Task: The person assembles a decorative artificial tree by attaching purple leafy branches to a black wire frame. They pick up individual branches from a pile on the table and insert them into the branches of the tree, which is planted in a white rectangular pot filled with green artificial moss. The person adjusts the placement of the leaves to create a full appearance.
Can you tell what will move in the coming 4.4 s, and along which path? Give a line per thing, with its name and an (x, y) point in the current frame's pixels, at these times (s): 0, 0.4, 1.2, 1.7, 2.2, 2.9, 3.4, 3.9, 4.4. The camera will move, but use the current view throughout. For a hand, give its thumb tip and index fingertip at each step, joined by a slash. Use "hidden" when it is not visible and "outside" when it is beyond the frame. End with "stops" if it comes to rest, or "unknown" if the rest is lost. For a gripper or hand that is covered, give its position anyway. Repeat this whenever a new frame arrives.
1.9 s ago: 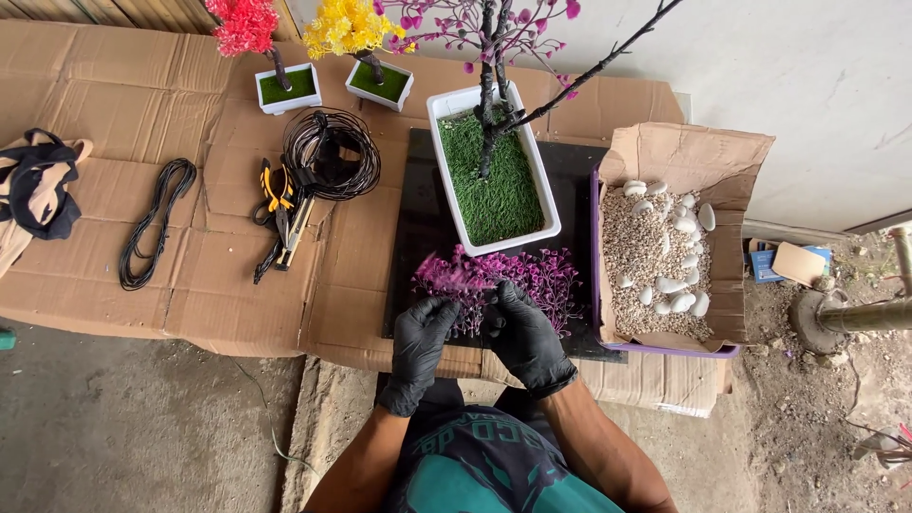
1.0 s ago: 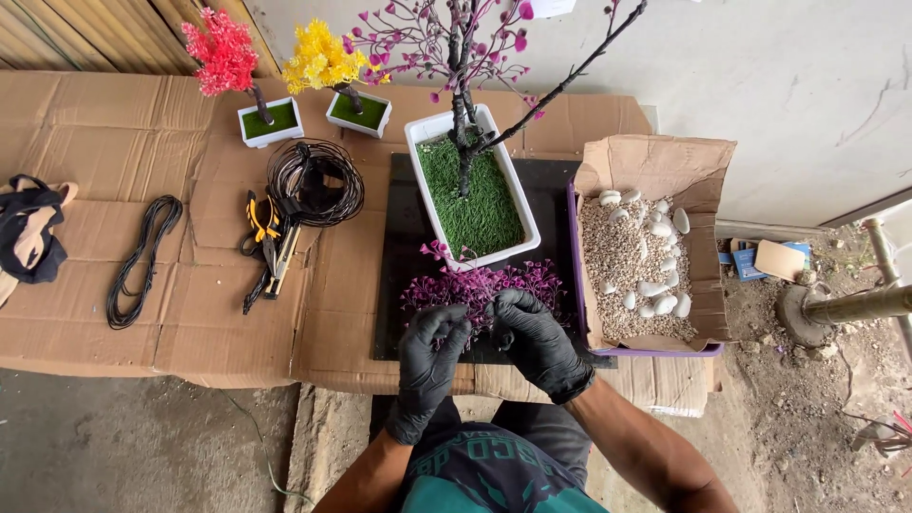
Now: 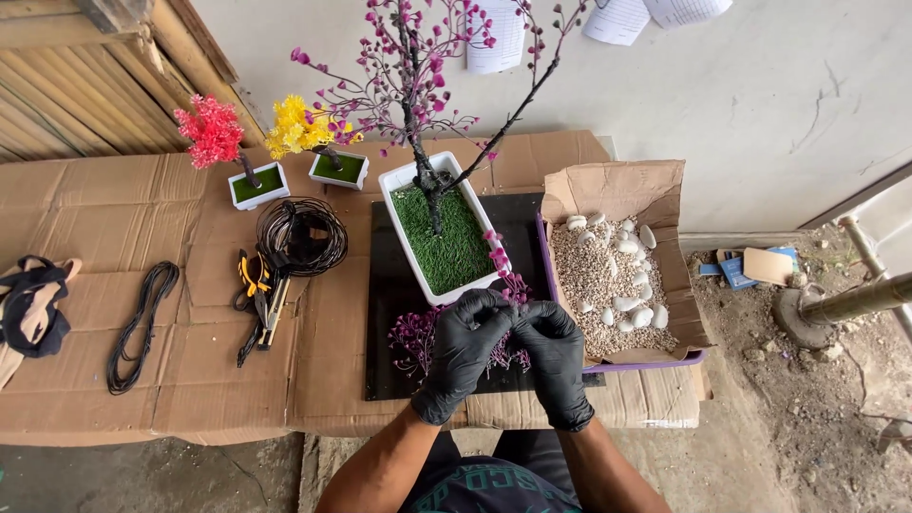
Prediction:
purple leafy sprig: (503, 271) (584, 254) (575, 256) (573, 250) (568, 257) (567, 265) (584, 261) (611, 198) (613, 96)
left hand: (523, 310)/(516, 302) (535, 277)/(539, 268) (531, 286)/(530, 278) (525, 290)/(525, 284) (520, 295)/(520, 289) (521, 294)/(522, 289) (510, 257)/(514, 249) (519, 141)/(507, 101) (524, 108)/(527, 95)
right hand: (504, 311)/(518, 318) (532, 263)/(546, 271) (533, 278)/(533, 291) (525, 279)/(529, 291) (518, 280)/(520, 295) (519, 283)/(523, 295) (533, 271)/(537, 285) (543, 201)/(548, 212) (539, 95)/(537, 108)

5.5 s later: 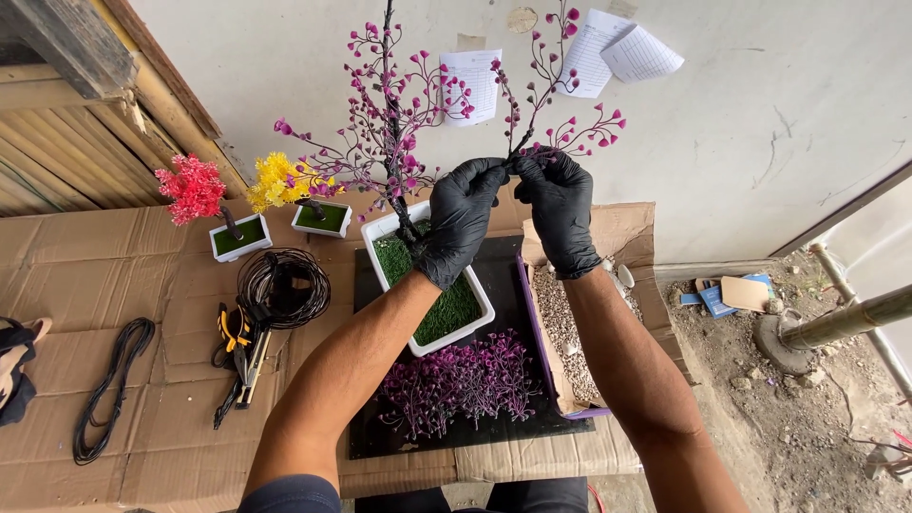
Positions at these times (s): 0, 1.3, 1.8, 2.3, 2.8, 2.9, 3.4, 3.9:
purple leafy sprig: (576, 138) (556, 157) (559, 147) (553, 157) (554, 158) (552, 158) (548, 165) (554, 156)

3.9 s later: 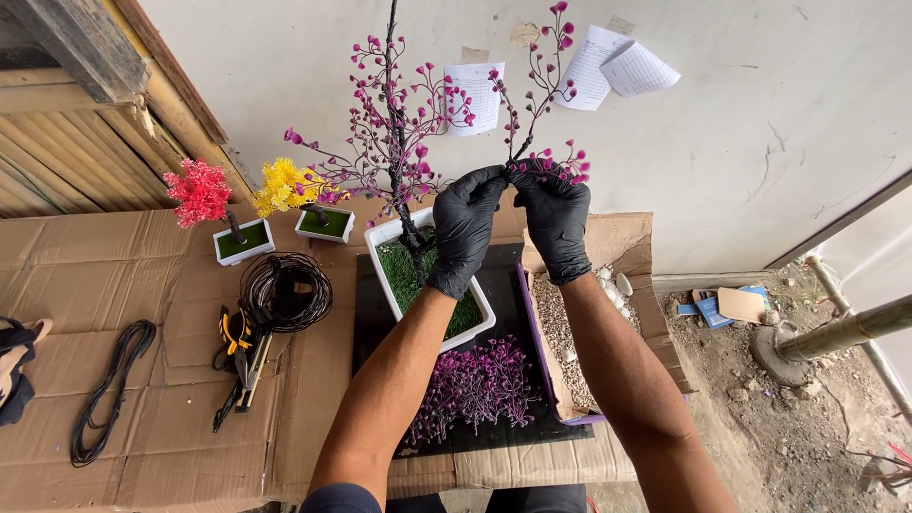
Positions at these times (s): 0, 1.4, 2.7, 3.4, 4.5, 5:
purple leafy sprig: (554, 165) (564, 163) (564, 163) (564, 163) (564, 163) (574, 151)
left hand: (505, 179)/(502, 168) (514, 242)/(501, 205) (387, 419)/(356, 386) (381, 418)/(348, 391) (355, 241)/(365, 249) (372, 238)/(369, 236)
right hand: (507, 168)/(513, 174) (510, 289)/(519, 276) (481, 460)/(511, 473) (481, 459)/(508, 473) (464, 341)/(457, 353) (473, 322)/(466, 334)

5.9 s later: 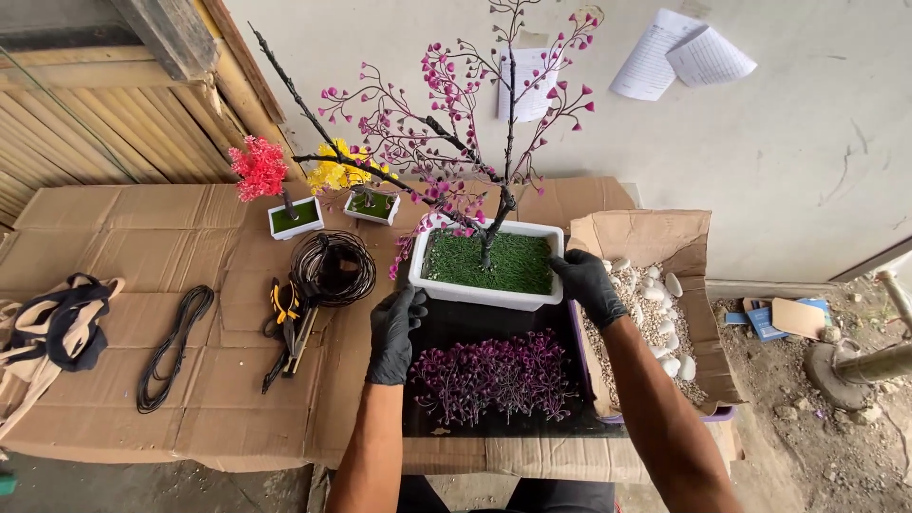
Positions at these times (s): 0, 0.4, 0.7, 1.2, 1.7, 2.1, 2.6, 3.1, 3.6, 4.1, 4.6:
purple leafy sprig: (559, 118) (558, 113) (559, 103) (558, 112) (565, 117) (576, 114) (586, 118) (565, 113) (546, 104) (550, 109) (566, 117)
left hand: (413, 284)/(419, 290) (415, 262)/(412, 267) (418, 275)/(416, 283) (421, 260)/(411, 251) (421, 273)/(409, 262) (422, 256)/(402, 246) (430, 284)/(434, 269) (398, 295)/(387, 285) (439, 237)/(434, 235) (429, 228)/(432, 238) (454, 250)/(440, 224)
right hand: (548, 260)/(554, 263) (544, 278)/(548, 274) (550, 266)/(554, 258) (492, 254)/(490, 252) (432, 228)/(431, 231) (430, 225)/(427, 225) (440, 240)/(442, 235) (474, 291)/(480, 288) (482, 306)/(487, 297) stops

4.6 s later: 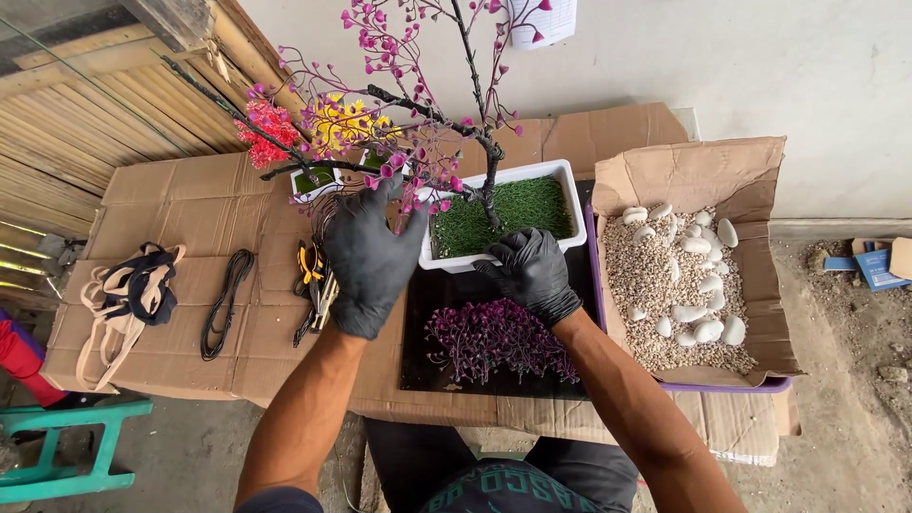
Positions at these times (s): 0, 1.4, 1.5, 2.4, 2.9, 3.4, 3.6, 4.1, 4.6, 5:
left hand: (426, 207)/(406, 180) (422, 193)/(413, 182) (425, 193)/(415, 181) (438, 208)/(414, 183) (346, 221)/(340, 211) (380, 181)/(370, 167) (372, 175)/(368, 171) (382, 189)/(382, 166) (387, 183)/(378, 171) (373, 185)/(348, 165)
right hand: (480, 263)/(488, 254) (473, 195)/(482, 179) (472, 196)/(483, 181) (475, 198)/(483, 186) stops

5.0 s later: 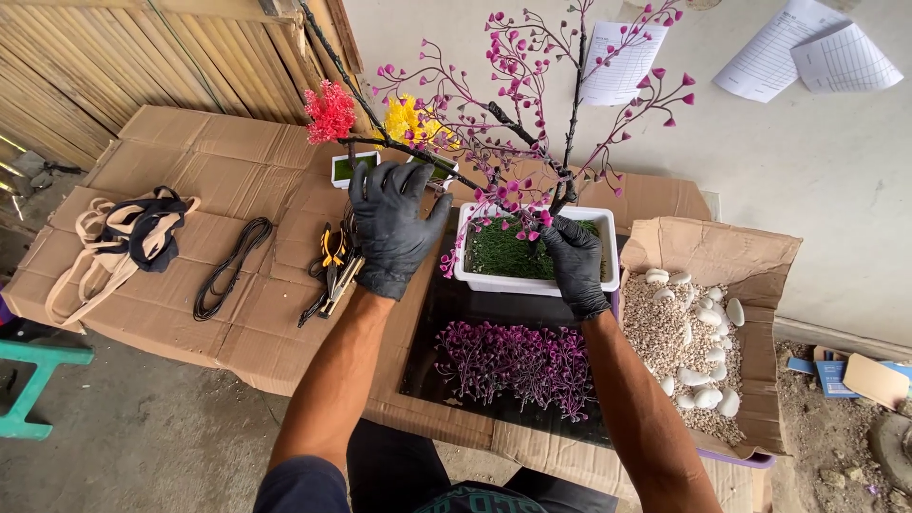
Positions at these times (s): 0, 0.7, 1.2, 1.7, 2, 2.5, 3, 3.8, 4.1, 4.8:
left hand: (447, 191)/(431, 167) (420, 219)/(394, 186) (451, 233)/(442, 216) (460, 187)/(449, 186) (465, 177)/(453, 176) stops
right hand: (536, 223)/(543, 215) (538, 224)/(547, 212) (532, 217)/(542, 208) (532, 218)/(539, 215) (531, 218)/(538, 215) (529, 220)/(539, 218) (531, 219)/(540, 218) (517, 231)/(533, 218) stops

